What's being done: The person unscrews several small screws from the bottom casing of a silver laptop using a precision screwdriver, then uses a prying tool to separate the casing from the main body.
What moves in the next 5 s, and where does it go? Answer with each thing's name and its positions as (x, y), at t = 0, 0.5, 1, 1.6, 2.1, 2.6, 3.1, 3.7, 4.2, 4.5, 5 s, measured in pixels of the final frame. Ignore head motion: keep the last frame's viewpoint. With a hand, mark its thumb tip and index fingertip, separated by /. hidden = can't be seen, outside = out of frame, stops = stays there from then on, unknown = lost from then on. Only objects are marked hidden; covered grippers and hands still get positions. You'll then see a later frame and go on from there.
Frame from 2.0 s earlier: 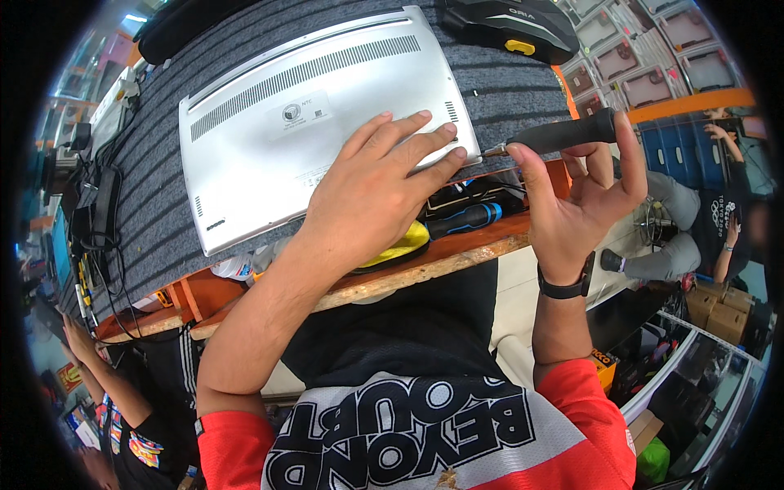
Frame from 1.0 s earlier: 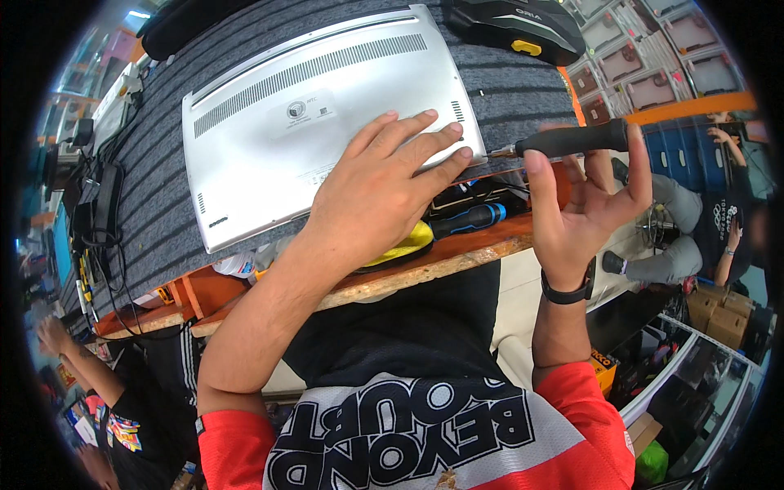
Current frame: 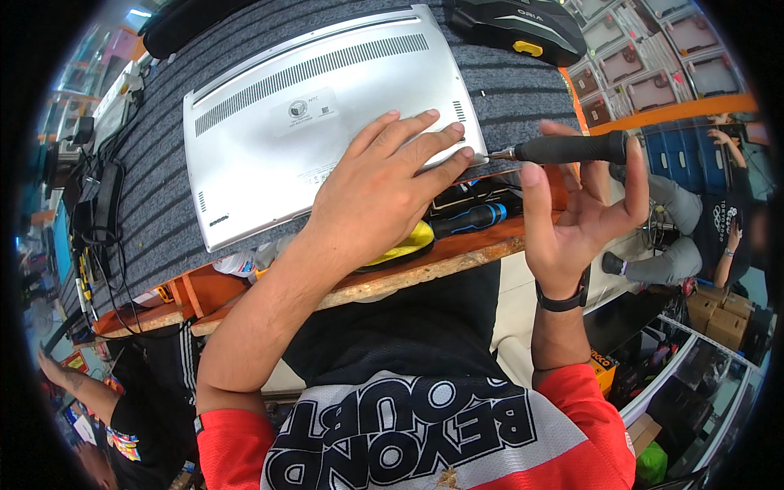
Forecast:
black-handled precision screwdriver: (564, 149) (563, 152) (570, 146) (602, 136) (589, 148) (308, 318) (240, 326) (385, 184) (428, 153) (478, 141) (464, 221)
tiny metal screw: hidden hidden hidden hidden hidden hidden hidden (302, 261) (322, 242) (352, 220) (375, 201)
left hand: (429, 185)/(463, 157) (428, 183)/(462, 155) (449, 187)/(469, 150) (146, 131)/(146, 126) (166, 93)/(167, 91) (129, 97)/(123, 103) (190, 221)/(197, 216) (281, 275)/(292, 256) (312, 255)/(315, 234) (333, 231)/(344, 207) (368, 193)/(381, 173)
right hand: (527, 166)/(623, 136) (527, 166)/(622, 143) (540, 163)/(630, 145) (594, 148)/(643, 135) (572, 157)/(644, 141) (357, 294)/(293, 373) (308, 292)/(225, 386) (347, 257)/(590, 26) (386, 216)/(582, 39) (435, 192)/(608, 67) (442, 210)/(525, 253)

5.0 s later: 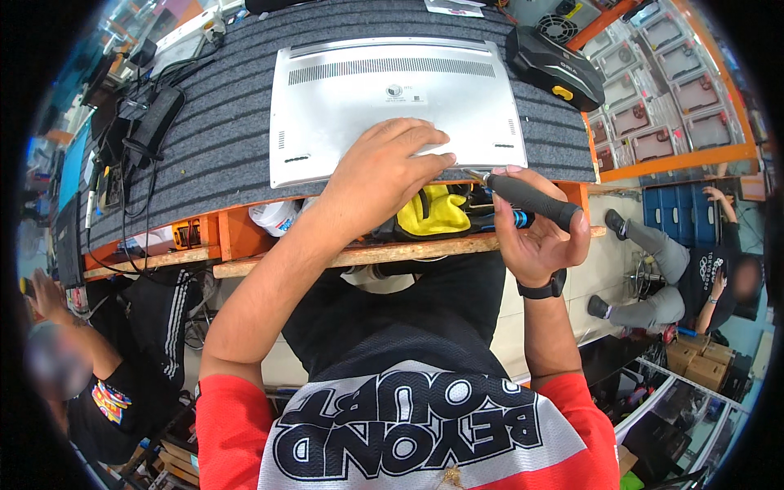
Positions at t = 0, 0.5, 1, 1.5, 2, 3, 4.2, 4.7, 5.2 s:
black-handled precision screwdriver: (522, 194) (509, 191) (506, 190) (505, 191) (503, 190) (498, 182) (545, 229) (546, 227) (517, 227)
tiny metal screw: (458, 168) (458, 162) hidden hidden hidden hidden (446, 229) (452, 230) (430, 215)
left hand: (432, 174)/(448, 159) (431, 174)/(449, 160) (437, 173)/(451, 157) (436, 173)/(451, 157) (437, 173)/(450, 158) (443, 174)/(451, 155) (438, 241)/(433, 219) (442, 243)/(440, 223) (426, 215)/(419, 201)
right hand: (496, 192)/(571, 205) (487, 188)/(538, 200) (485, 189)/(536, 205) (493, 190)/(543, 204) (485, 188)/(532, 202) (488, 197)/(523, 170) (541, 249)/(625, 190) (540, 247)/(612, 196) (516, 248)/(535, 209)

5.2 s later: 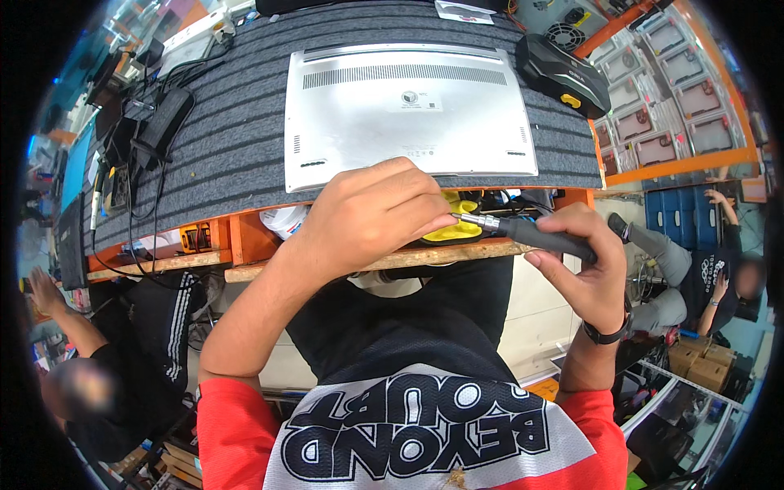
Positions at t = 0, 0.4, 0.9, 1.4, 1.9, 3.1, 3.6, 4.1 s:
black-handled precision screwdriver: (529, 233) (537, 213) (512, 229) (515, 234) (507, 236) (520, 212) (521, 215) (525, 218)
tiny metal screw: (448, 222) (431, 210) (408, 195) (413, 205) hidden (440, 188) stops
left hand: (442, 222)/(435, 208) (444, 192)/(437, 171) (387, 188)/(386, 192) (402, 209)/(398, 201) (412, 225)/(414, 210) (421, 196)/(431, 180) (423, 196)/(434, 182) (428, 198)/(435, 176)
right hand: (528, 253)/(547, 216) (537, 238)/(553, 205) (517, 261)/(541, 221) (520, 265)/(543, 226) (521, 261)/(534, 227) (530, 234)/(540, 203) (527, 240)/(540, 202) (536, 244)/(542, 210)

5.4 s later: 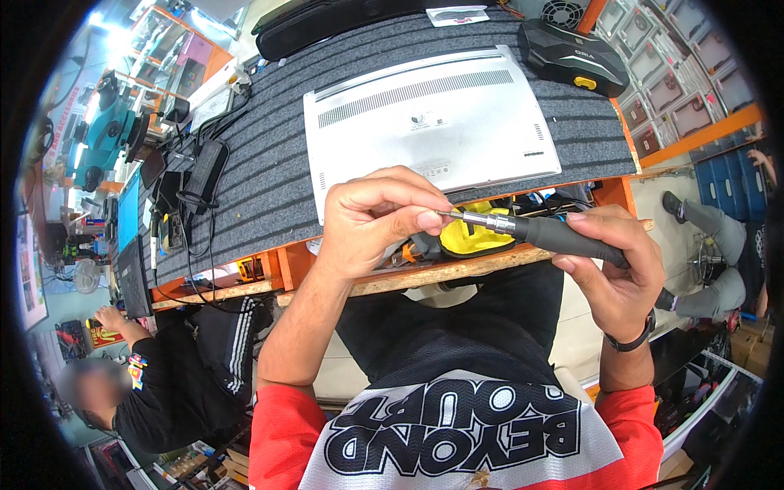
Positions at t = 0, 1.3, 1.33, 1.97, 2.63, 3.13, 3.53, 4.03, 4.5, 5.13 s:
black-handled precision screwdriver: (540, 234) (556, 211) (556, 211) (557, 205) (553, 203) (544, 201) stops
tiny metal screw: (440, 213) (489, 185) (491, 186) (495, 182) (495, 181) hidden hidden hidden hidden hidden
left hand: (433, 223)/(438, 207) (462, 192)/(477, 169) (463, 191)/(478, 168) (467, 190)/(484, 169) stops
right hand: (552, 261)/(571, 221) (564, 227)/(569, 196) (564, 226)/(569, 196) (563, 218)/(568, 192) (559, 217)/(563, 189) (555, 217)/(551, 187) (555, 217)/(551, 187) (555, 219)/(554, 190) (556, 219)/(552, 185) (549, 220)/(558, 193)

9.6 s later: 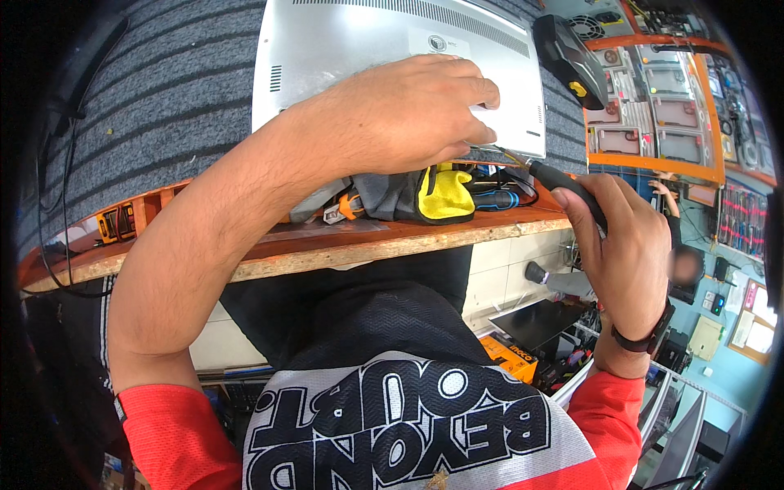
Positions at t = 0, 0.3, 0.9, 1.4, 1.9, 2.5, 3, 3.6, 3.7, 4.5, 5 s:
black-handled precision screwdriver: (555, 181) (553, 184) (548, 186) (548, 186) (548, 185) (549, 186) (545, 186) (570, 200) (580, 211) (580, 221) (577, 222)
right hand: (567, 208)/(579, 181) (564, 210)/(573, 182) (558, 214)/(566, 181) (559, 211)/(564, 180) (558, 210)/(564, 178) (558, 209)/(566, 180) (553, 208)/(558, 180) (572, 222)/(585, 191) (581, 233)/(597, 206) (579, 239)/(592, 218) (573, 240)/(587, 216)

